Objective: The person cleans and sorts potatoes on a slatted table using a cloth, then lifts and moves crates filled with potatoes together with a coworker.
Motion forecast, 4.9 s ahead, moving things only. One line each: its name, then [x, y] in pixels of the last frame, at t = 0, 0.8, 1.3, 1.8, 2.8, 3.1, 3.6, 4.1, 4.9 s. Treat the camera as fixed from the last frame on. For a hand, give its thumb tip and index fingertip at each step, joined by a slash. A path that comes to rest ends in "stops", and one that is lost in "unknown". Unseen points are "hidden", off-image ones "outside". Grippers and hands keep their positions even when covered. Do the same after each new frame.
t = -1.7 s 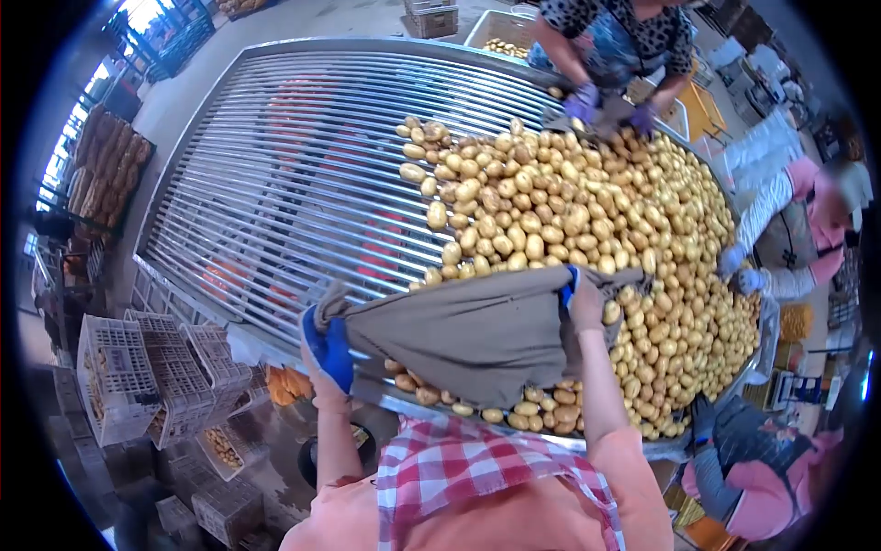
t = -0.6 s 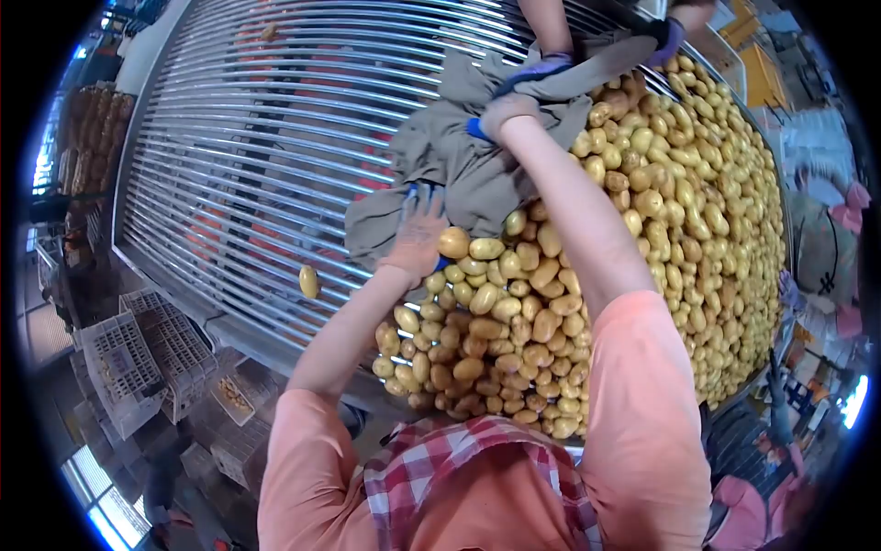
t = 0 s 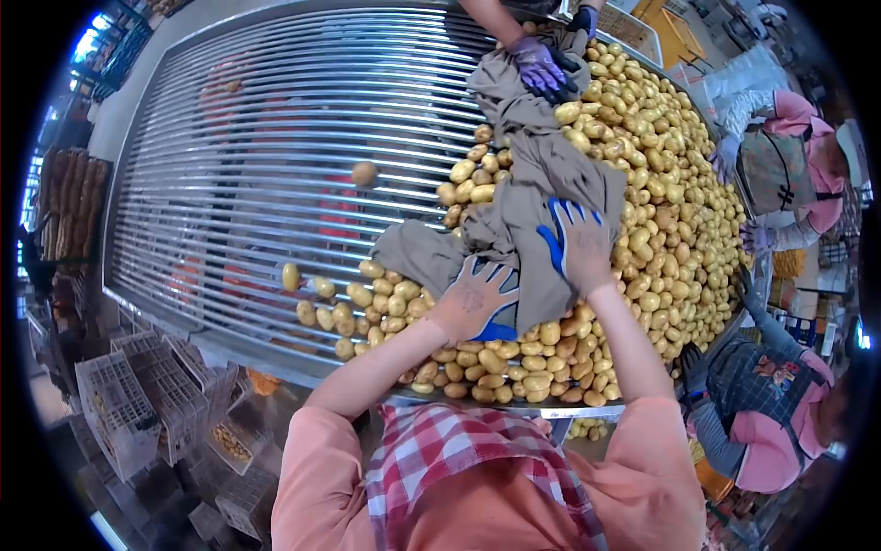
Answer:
grey-brown cloth: [530, 231] [558, 257] [571, 274] [507, 367] stops
white plastic crate of potatoes: hidden hidden [144, 500] [144, 500] [144, 500] [144, 500] [144, 500] [144, 500] [76, 451]
left hand: [497, 303]/[521, 283] [579, 338]/[590, 308] [364, 459]/[358, 446] [319, 473]/[314, 468] [372, 491]/[374, 491] [341, 479]/[341, 477] [282, 472]/[285, 472] [159, 474]/[157, 478] [108, 446]/[112, 450]
right hand: [546, 226]/[556, 204] [607, 250]/[615, 225] [622, 290]/[628, 269] [404, 411]/[407, 390] [217, 354]/[210, 334] [218, 351]/[210, 335] [213, 350]/[210, 335] [115, 431]/[105, 424] [71, 356]/[75, 361]

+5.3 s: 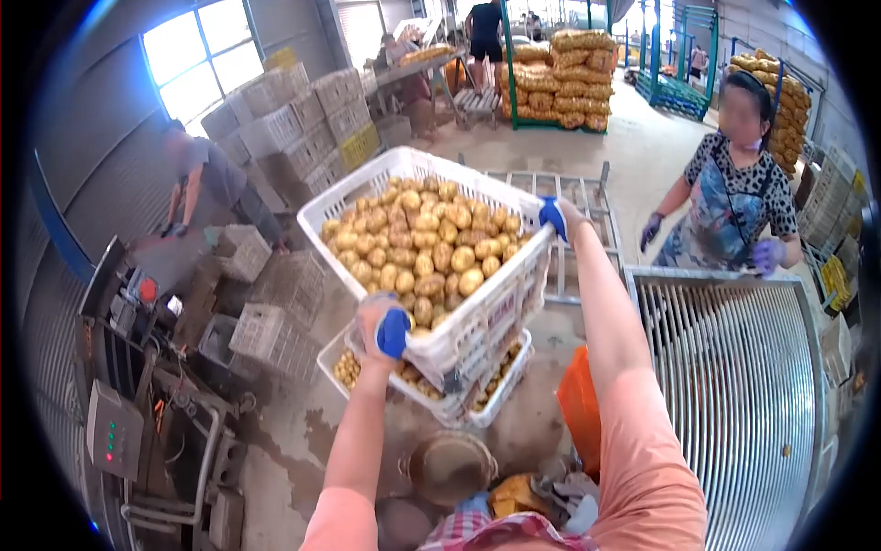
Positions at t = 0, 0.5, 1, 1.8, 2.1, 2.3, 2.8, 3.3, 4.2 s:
white plastic crate of potatoes: [427, 251] [400, 314] [425, 287] [445, 295] [443, 301] [455, 304] [451, 311] [600, 340] [671, 363]
left hand: [405, 311]/[401, 322] [296, 351]/[324, 367] [322, 362]/[322, 325] [310, 335]/[337, 294] [305, 333]/[335, 289] [307, 341]/[339, 297] [282, 328]/[328, 291] [444, 338]/[492, 285] [564, 499]/[553, 483]
right hand: [535, 212]/[526, 212] [551, 299]/[546, 280] [535, 349]/[521, 345] [524, 388]/[508, 386] [535, 404]/[523, 403] [557, 410]/[537, 415] [538, 435]/[541, 426] [660, 493]/[654, 483] outside

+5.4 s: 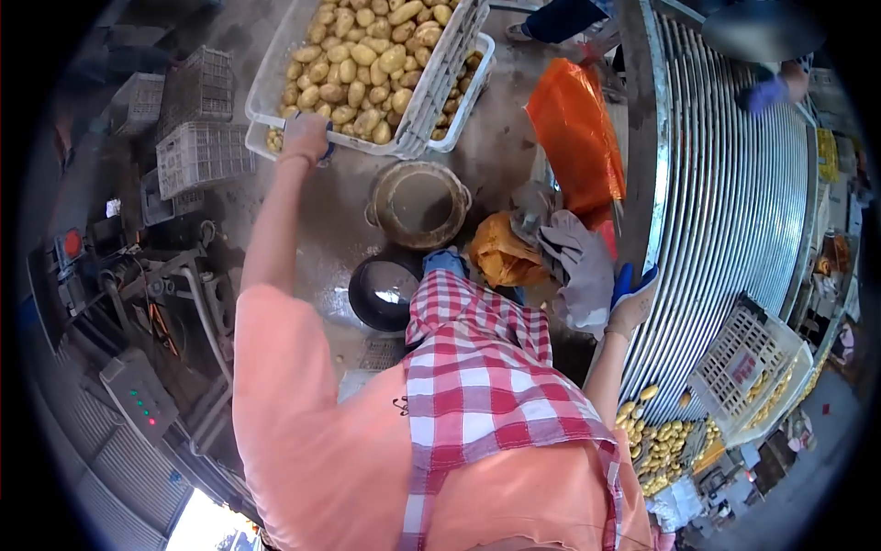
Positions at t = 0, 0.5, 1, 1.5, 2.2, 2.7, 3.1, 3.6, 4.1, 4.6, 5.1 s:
white plastic crate of potatoes: [369, 62] [356, 104] [371, 118] [371, 126] [371, 60] [373, 19] [381, 15] [381, 20] [396, 6] outside outside
left hand: [319, 132]/[319, 126] [321, 124]/[317, 123] [309, 122]/[306, 112] [322, 128]/[318, 127] [323, 128]/[318, 129] [327, 135]/[321, 135] [335, 139]/[332, 140] [342, 164]/[350, 147] [314, 149]/[336, 129] [303, 94]/[310, 64] [311, 32]/[316, 23]
right hand: [632, 268]/[653, 266] [624, 266]/[654, 264] [621, 265]/[651, 263] [621, 264]/[651, 263] [611, 258]/[647, 251] [352, 141]/[361, 130] [371, 159]/[376, 154] [399, 164]/[403, 161] [366, 156]/[381, 147] [359, 121]/[372, 116] [363, 88]/[374, 78]

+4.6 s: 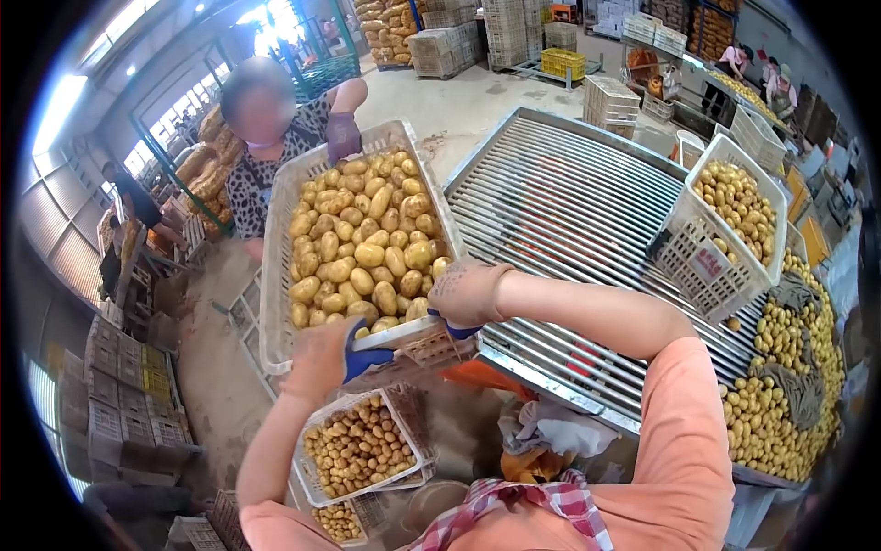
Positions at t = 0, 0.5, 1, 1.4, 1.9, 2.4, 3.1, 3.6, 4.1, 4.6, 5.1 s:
white plastic crate of potatoes: [723, 227] [723, 227] [723, 227] [685, 250] [715, 263] [726, 264] [735, 291] [624, 353] stops
white plastic crate of potatoes: [365, 248] [360, 235] [408, 201] [425, 204] [457, 207] [583, 191] [617, 223] [575, 257] stops
white plastic crate of potatoes: [361, 445] [361, 445] [361, 445] [361, 445] [361, 445] [361, 445] [361, 445] [361, 445] [287, 456] [304, 461] [300, 460]
left hand: [380, 352]/[361, 324] [322, 327]/[321, 316] [370, 265]/[370, 261] [425, 253]/[413, 249] [456, 224]/[441, 228] [576, 243]/[574, 235] [597, 286]/[600, 274] [316, 547]/[318, 549] [253, 485]/[250, 478] [255, 482]/[253, 475] [267, 492]/[265, 488]
right hand: [457, 311]/[458, 308] [419, 319]/[415, 312] [474, 284]/[466, 268] [692, 288]/[697, 301] [759, 319]/[761, 320] [770, 319]/[771, 326] [760, 341]/[763, 341] [382, 398]/[382, 373] [366, 376]/[365, 356] [352, 379]/[356, 361] [357, 378]/[357, 357]

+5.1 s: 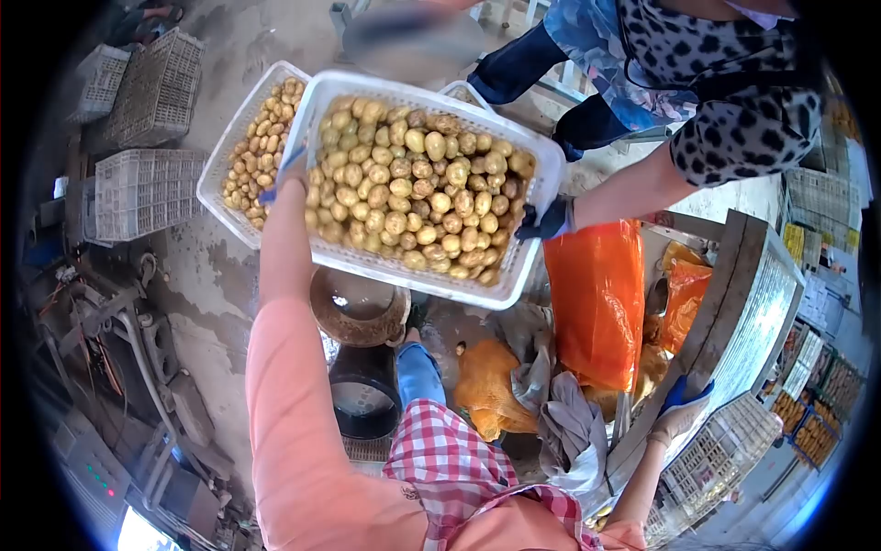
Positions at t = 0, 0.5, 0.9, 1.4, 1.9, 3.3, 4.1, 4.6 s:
white plastic crate of potatoes: [417, 186] [483, 192] [530, 237] [550, 301] [643, 324] [723, 243] [724, 246] [728, 262]
left hand: [309, 173]/[310, 158] [436, 316]/[434, 307] [494, 394]/[482, 381] [494, 429]/[483, 415] [568, 488]/[585, 468] [696, 392]/[696, 390] [690, 405]/[686, 403] [717, 277]/[721, 273]
right hand: [686, 380]/[713, 382] [684, 387]/[708, 388] [549, 406]/[552, 389] [529, 428]/[527, 419] [613, 488]/[619, 478] [734, 367]/[732, 361] [718, 395]/[720, 386] [695, 383]/[714, 384]

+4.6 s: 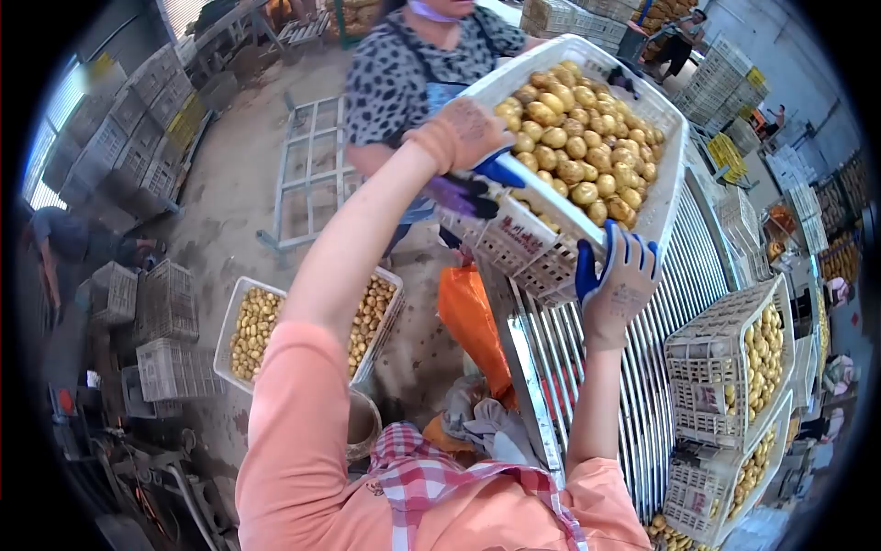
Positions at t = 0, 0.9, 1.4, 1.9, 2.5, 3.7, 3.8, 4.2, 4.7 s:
white plastic crate of potatoes: [571, 158] [661, 270] stops
white plastic crate of potatoes: [372, 317] [372, 317] [372, 317] [364, 335] [365, 331] [404, 277] [397, 277] [347, 286] [357, 279]
left hand: [497, 142]/[506, 139] [306, 428]/[308, 430] [323, 374]/[322, 360] [326, 369]/[327, 371] [327, 368]/[327, 370] [387, 350]/[388, 349] [378, 354]/[379, 353] [351, 370]/[352, 366] [357, 414]/[356, 397]
right hand: [592, 249]/[617, 229] [498, 323]/[512, 301] [502, 310]/[515, 286] [529, 304]/[547, 286] [529, 300]/[550, 286] [505, 296]/[514, 281] [477, 314]/[481, 300] [378, 375]/[380, 376] [388, 417]/[391, 410]

